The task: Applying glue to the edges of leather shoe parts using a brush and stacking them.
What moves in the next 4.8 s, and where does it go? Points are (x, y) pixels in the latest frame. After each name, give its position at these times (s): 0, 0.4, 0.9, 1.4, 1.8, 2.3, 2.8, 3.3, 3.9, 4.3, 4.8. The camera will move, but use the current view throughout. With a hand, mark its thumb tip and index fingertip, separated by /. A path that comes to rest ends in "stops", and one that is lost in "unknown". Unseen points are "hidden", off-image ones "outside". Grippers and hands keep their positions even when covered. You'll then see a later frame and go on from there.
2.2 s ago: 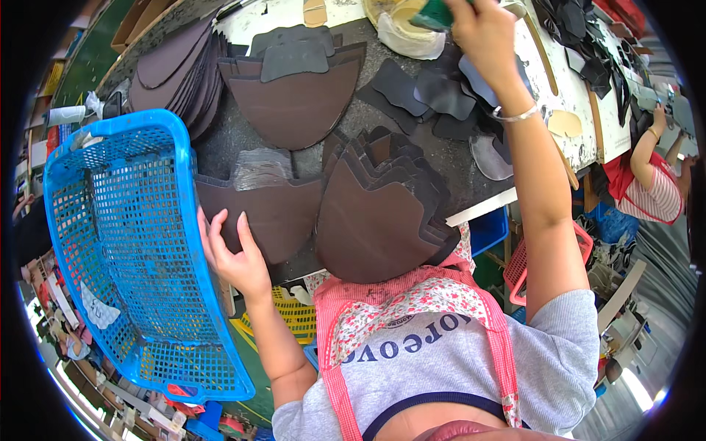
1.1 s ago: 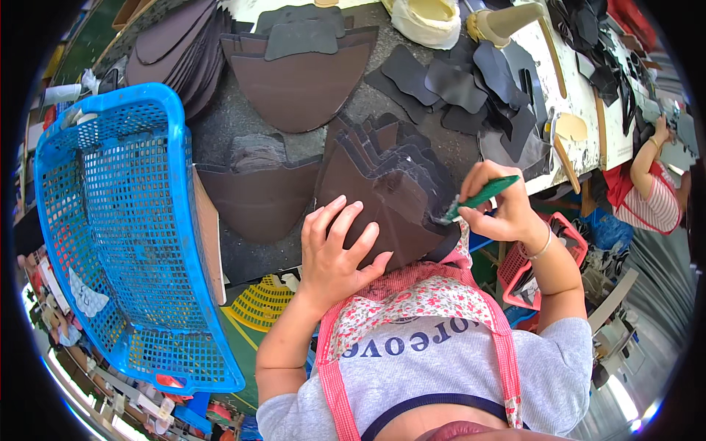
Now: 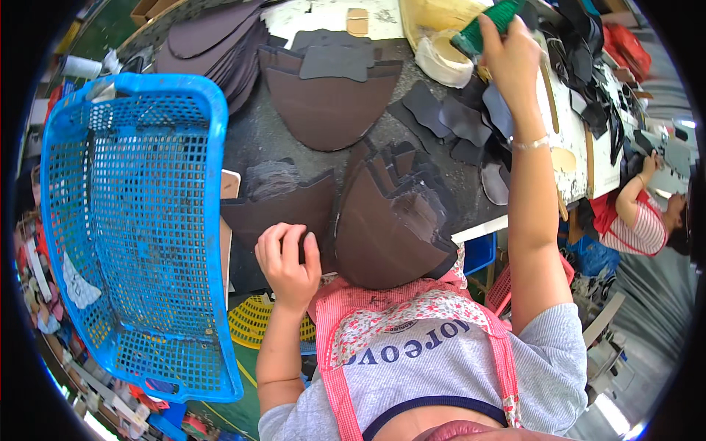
green glue brush: (488, 26) (467, 39) stops
brown leather shoe upper: (281, 209) (281, 209) (281, 209) (281, 209) (281, 209) (281, 209) (281, 209) (281, 209) (281, 209) (282, 213) (377, 238)
black leather patch: (464, 120) (454, 118) (441, 115) (429, 113) (439, 137) (427, 142) (431, 208) (422, 216) (426, 207) stops
left hand: (316, 236)/(306, 225) (396, 268)/(389, 249) (431, 115)/(420, 88) (427, 102)/(428, 110) (415, 169)/(425, 161) (398, 148)/(403, 134) (417, 206)/(414, 207) (399, 207)/(385, 211) (380, 207)/(362, 214) (296, 266)/(286, 225) (355, 278)/(363, 260)
right hand: (476, 17)/(490, 29) (422, 123)/(439, 110) (455, 119)/(459, 105) (454, 119)/(456, 102) (472, 155)/(458, 115) (488, 120)/(505, 112) (459, 199)/(465, 199) (434, 219)/(440, 232) (447, 201)/(465, 199) (457, 173)/(470, 158) (465, 153)/(476, 143)

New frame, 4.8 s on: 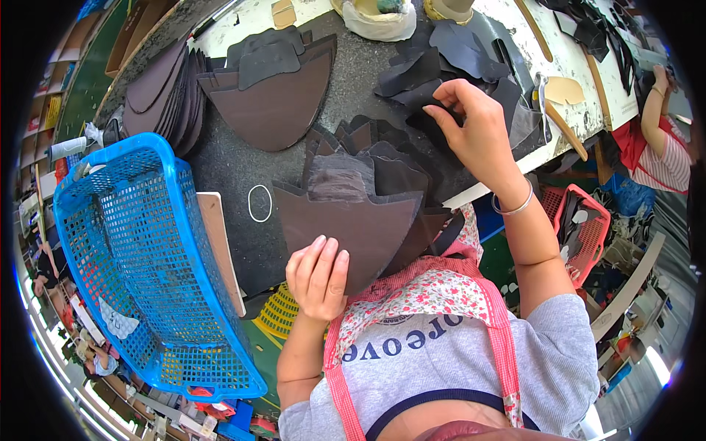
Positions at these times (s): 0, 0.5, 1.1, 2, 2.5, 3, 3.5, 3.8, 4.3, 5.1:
brown leather shoe upper: (344, 226) (264, 94) (239, 91) (282, 124) stops
black leather patch: (410, 77) (407, 85) (414, 81) (277, 87) stops
black leather patch: hidden hidden hidden hidden hidden hidden (437, 84) (421, 117) (326, 114) (298, 133)
black leather patch: hidden hidden hidden hidden hidden hidden (422, 74) (394, 99) (507, 65) (337, 75)
left hand: (341, 267)/(336, 250) (369, 139)/(354, 90) (325, 90)/(314, 87) (258, 100)/(263, 115) (257, 101)/(262, 117) (304, 154)/(277, 165) (355, 202)/(312, 175) (436, 162)/(409, 139) (326, 116)/(313, 105) (344, 207)/(320, 191)
right hand: (432, 109)/(441, 95) (431, 122)/(429, 103) (450, 92)/(449, 68) (295, 74)/(309, 55) (295, 75)/(309, 57) (388, 66)/(405, 52) (433, 92)/(437, 84) (429, 127)/(443, 126) (504, 99)/(514, 103) (452, 130)/(446, 109)

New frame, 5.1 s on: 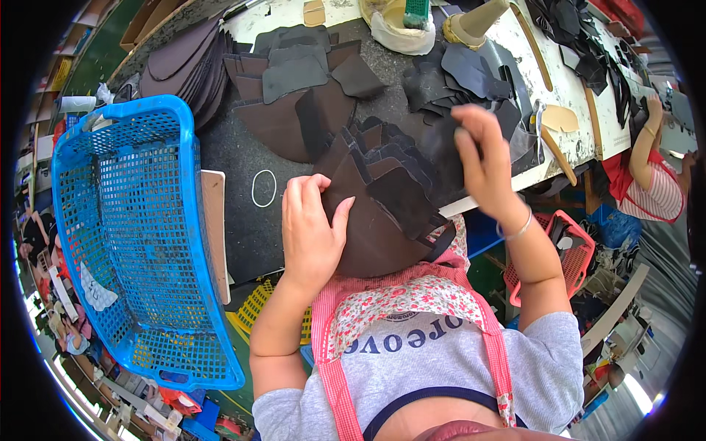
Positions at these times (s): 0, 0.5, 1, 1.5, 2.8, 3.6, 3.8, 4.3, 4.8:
green glue brush: (417, 12) (417, 12) (417, 12) outside (429, 140) (440, 158) (435, 161) (442, 156) (440, 152)
brown leather shoe upper: (373, 229) (365, 230) (300, 109) stops
black leather patch: (400, 201) (407, 199) (304, 59) stops
black leather patch: (313, 123) (313, 123) (313, 123) (246, 156) hidden (389, 238) (391, 239) (370, 185) (366, 186)
black leather patch: (359, 76) (354, 69) (409, 89) stops
left hand: (347, 201)/(327, 182) (349, 204)/(328, 189) (251, 101)/(245, 103) (261, 172)/(248, 177) (356, 247)/(351, 237) (372, 246)/(369, 231) (380, 245)/(373, 234) (350, 177)/(336, 188) (347, 174)/(334, 185)
right hand: (456, 140)/(454, 120) (382, 98)/(371, 85) (428, 53)/(432, 44) outside (406, 150)/(426, 130) (412, 270)/(419, 210) (414, 245)/(429, 226) (397, 194)/(413, 197) (392, 193)/(409, 196)

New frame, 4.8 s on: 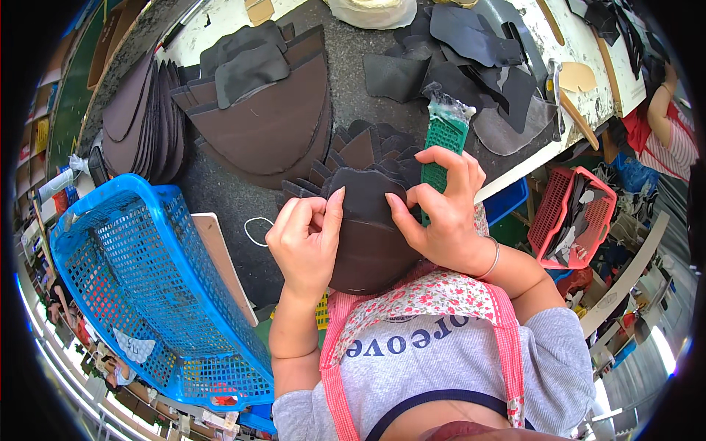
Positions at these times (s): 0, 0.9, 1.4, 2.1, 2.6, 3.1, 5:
green glue brush: (443, 143) outside outside (408, 216) (474, 187) (519, 68) (448, 139)
brown leather shoe upper: (367, 254) (360, 247) (259, 145) stops
black leather patch: (365, 197) (370, 194) (245, 87) stops
black leather patch: (394, 77) (394, 77) (394, 77) (394, 77) (394, 77) (388, 46) (364, 200)
left hand: (339, 193)/(328, 208) (320, 230)/(284, 233) (356, 251)/(325, 234) (390, 257)/(364, 234) (386, 246)/(356, 230) (389, 68)/(382, 67) (337, 201)/(316, 195)
right hand: (395, 203)/(415, 204) outside outside (393, 225)/(406, 199) (447, 186)/(474, 169) (433, 140)/(451, 100) (397, 204)/(413, 210)

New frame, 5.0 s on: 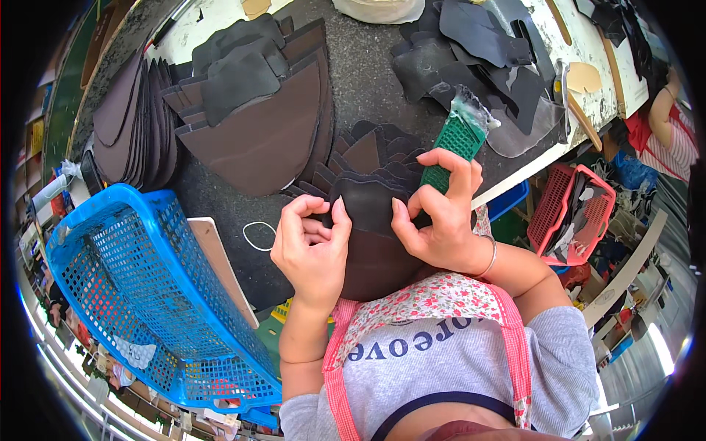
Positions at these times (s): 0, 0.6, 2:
green glue brush: (456, 141) outside (414, 175)
brown leather shoe upper: (373, 260) (359, 259) (241, 164)
black leather patch: (368, 205) (375, 211) (220, 110)
left hand: (339, 204)/(318, 199) (331, 248)/(287, 237) (388, 260)/(365, 243)
right hand: (401, 207)/(419, 214) outside (393, 200)/(405, 170)

